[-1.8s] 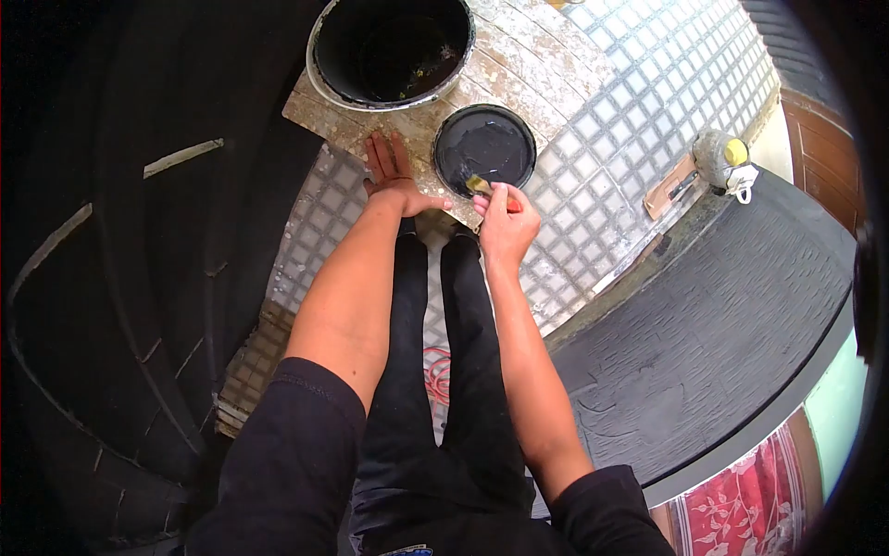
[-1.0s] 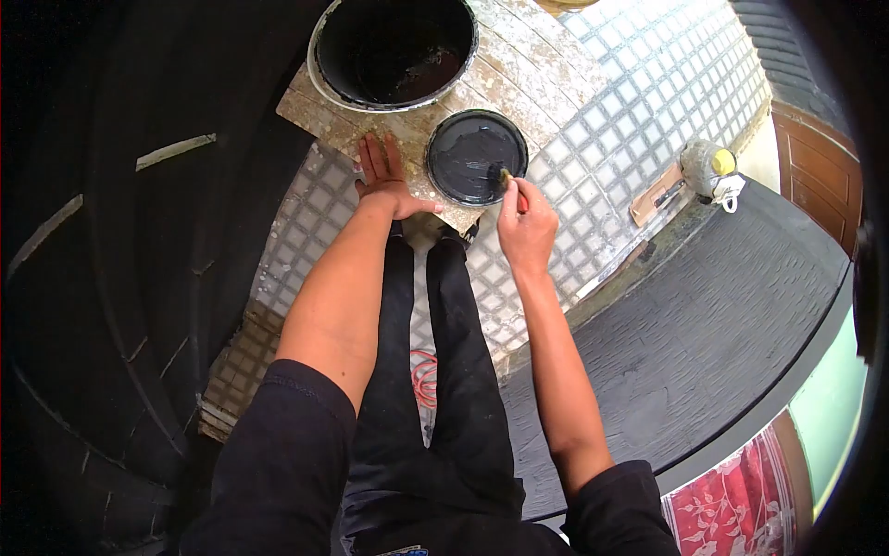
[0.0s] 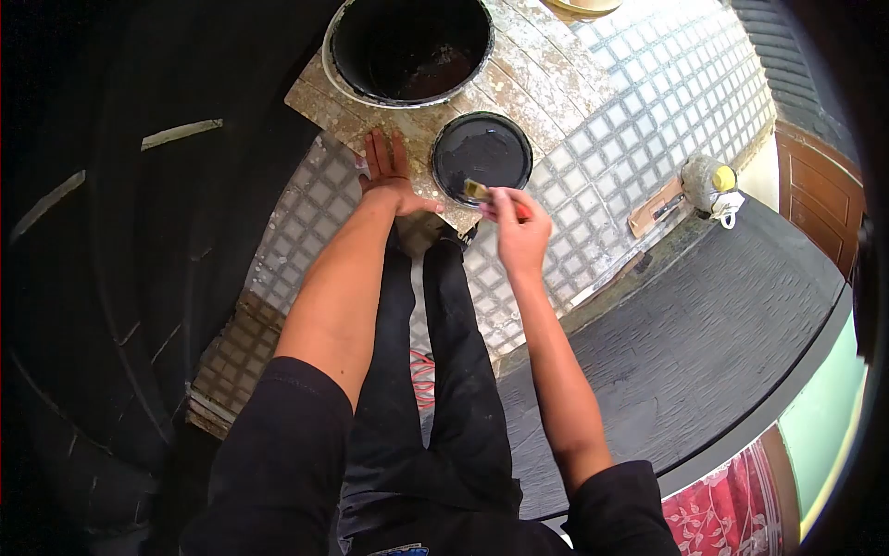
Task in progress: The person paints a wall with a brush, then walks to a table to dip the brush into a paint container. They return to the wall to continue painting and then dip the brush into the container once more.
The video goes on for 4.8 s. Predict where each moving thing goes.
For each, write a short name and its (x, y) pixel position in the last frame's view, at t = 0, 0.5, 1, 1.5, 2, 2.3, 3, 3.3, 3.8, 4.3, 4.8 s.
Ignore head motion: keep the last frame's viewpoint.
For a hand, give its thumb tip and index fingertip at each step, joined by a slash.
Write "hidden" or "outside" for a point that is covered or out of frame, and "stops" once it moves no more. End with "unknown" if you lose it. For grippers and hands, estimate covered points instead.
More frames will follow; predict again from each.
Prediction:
paintbrush with red-tipped handle: (488, 196) (464, 209) (225, 383) (260, 474) (283, 474) (286, 481) (302, 508) (305, 498) (302, 510) (307, 494) (306, 492)
left hand: (443, 211)/(392, 132) (433, 203)/(387, 137) (328, 366)/(322, 365) (351, 418)/(356, 415) (320, 470)/(321, 473) (321, 471)/(333, 480) stops
right hand: (496, 193)/(491, 191) (517, 218)/(494, 209) (238, 392)/(226, 387) (264, 475)/(257, 475) (283, 474)/(281, 473) (284, 481)/(283, 480) (303, 504)/(304, 509) (305, 494)/(307, 500) (302, 505)/(305, 512) (309, 489)/(310, 496) (307, 487)/(309, 494)

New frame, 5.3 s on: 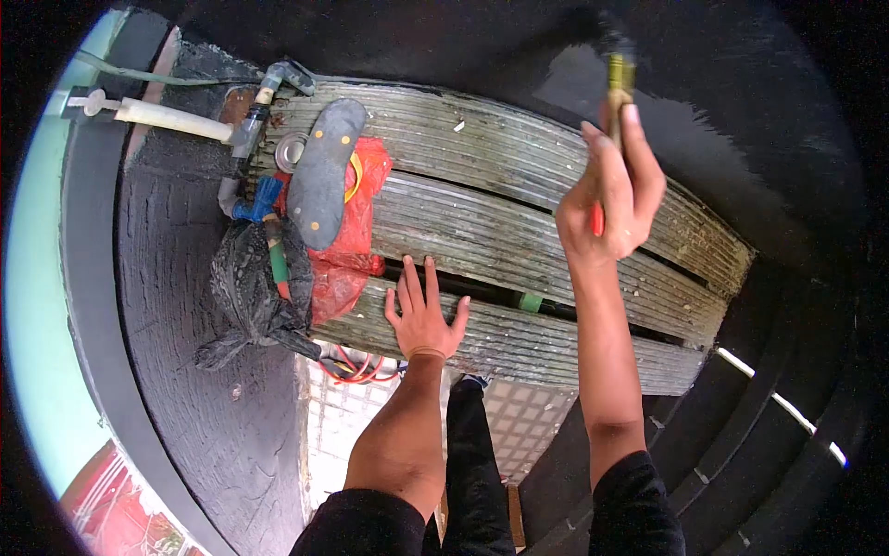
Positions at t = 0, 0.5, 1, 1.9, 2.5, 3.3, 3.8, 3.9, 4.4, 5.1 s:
paintbrush with red-tipped handle: (615, 120) (540, 134) (588, 135) (570, 150) (608, 147) (605, 144) (626, 140) (653, 148) (589, 161) (589, 164)
right hand: (590, 136)/(597, 122) (542, 170)/(531, 135) (576, 168)/(571, 141) (573, 172)/(567, 153) (590, 164)/(596, 149) (591, 164)/(596, 146) (625, 136)/(628, 129) (642, 145)/(649, 135) (586, 160)/(588, 152) (581, 170)/(588, 157)

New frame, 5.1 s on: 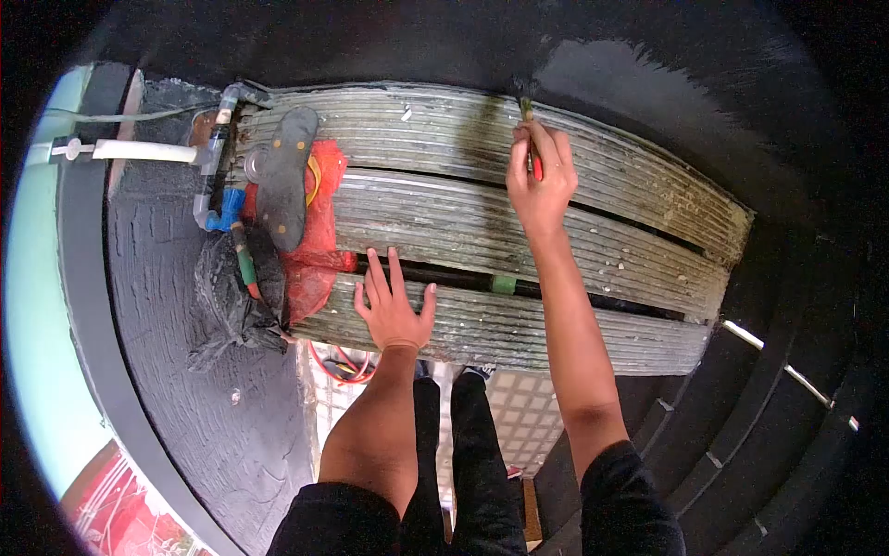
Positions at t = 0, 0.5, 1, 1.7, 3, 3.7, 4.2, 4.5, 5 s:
paintbrush with red-tipped handle: (529, 128) (598, 92) (525, 120) (542, 128) (624, 109) (606, 119) (556, 130) (661, 117) (583, 134)
right hand: (522, 136)/(525, 120) (588, 97)/(594, 79) (521, 121)/(523, 110) (535, 136)/(538, 124) (601, 137)/(597, 115) (594, 132)/(597, 117) (552, 154)/(547, 128) (643, 129)/(652, 114) (585, 121)/(582, 116)

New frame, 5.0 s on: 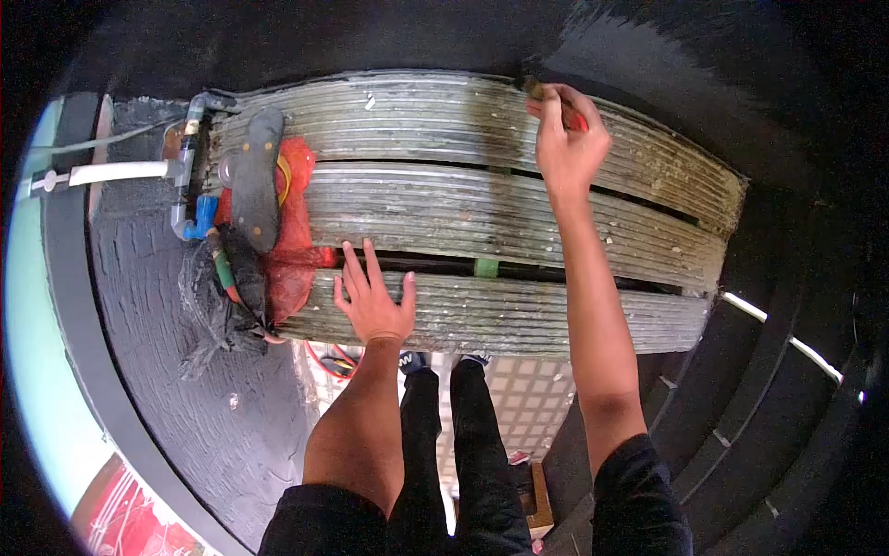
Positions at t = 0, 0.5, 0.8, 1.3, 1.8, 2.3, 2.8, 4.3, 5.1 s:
paintbrush with red-tipped handle: (550, 101) (567, 87) (545, 103) (581, 88) (564, 84) (565, 104) (655, 70) (602, 94) (640, 84)
right hand: (551, 88)/(548, 84) (560, 102)/(563, 86) (548, 103)/(550, 95) (574, 102)/(575, 87) (562, 87)/(563, 76) (563, 120)/(563, 103) (652, 64)/(656, 53) (600, 97)/(601, 84) (643, 84)/(640, 71)

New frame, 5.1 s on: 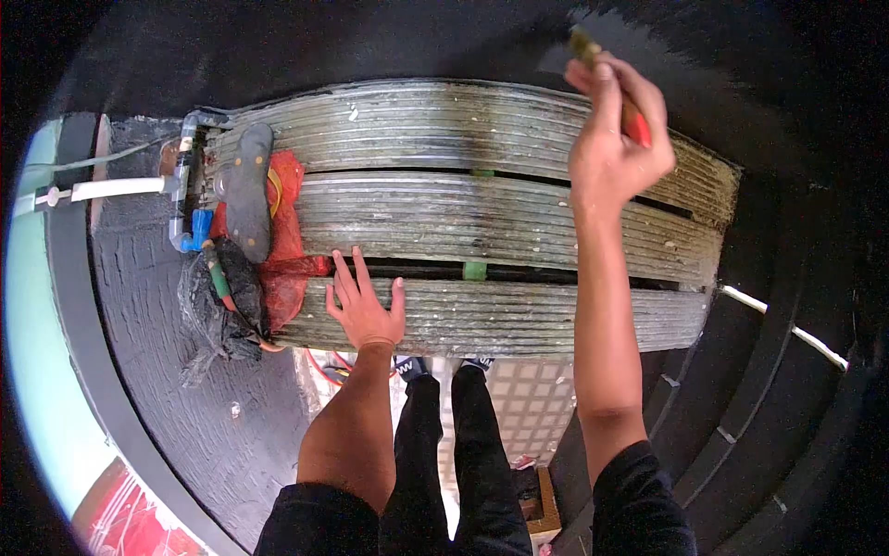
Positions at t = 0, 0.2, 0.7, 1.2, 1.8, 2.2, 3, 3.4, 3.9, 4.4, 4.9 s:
paintbrush with red-tipped handle: (603, 72) (638, 65) (550, 114) (559, 304) (552, 494) (506, 535) outside outside outside outside outside
right hand: (607, 71)/(602, 58) (639, 70)/(643, 53) (552, 106)/(547, 102) (584, 313)/(582, 294) (561, 497)/(557, 491) (510, 536)/(508, 532) outside outside outside outside outside

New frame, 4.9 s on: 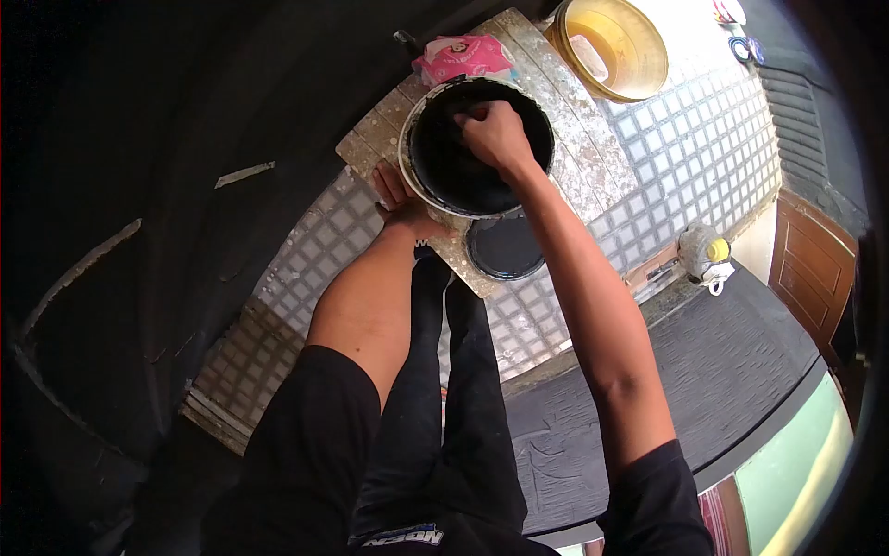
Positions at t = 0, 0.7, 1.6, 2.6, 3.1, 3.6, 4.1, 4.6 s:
paintbrush with red-tipped handle: (465, 117) (475, 149) (541, 267) (500, 267) (521, 279) (556, 283) (528, 284) (493, 300)
right hand: (463, 119)/(464, 121) (470, 145)/(475, 143) (553, 277)/(548, 270) (498, 301)/(496, 276) (539, 279)/(527, 276) (559, 289)/(560, 282) (526, 288)/(527, 282) (507, 306)/(504, 294)

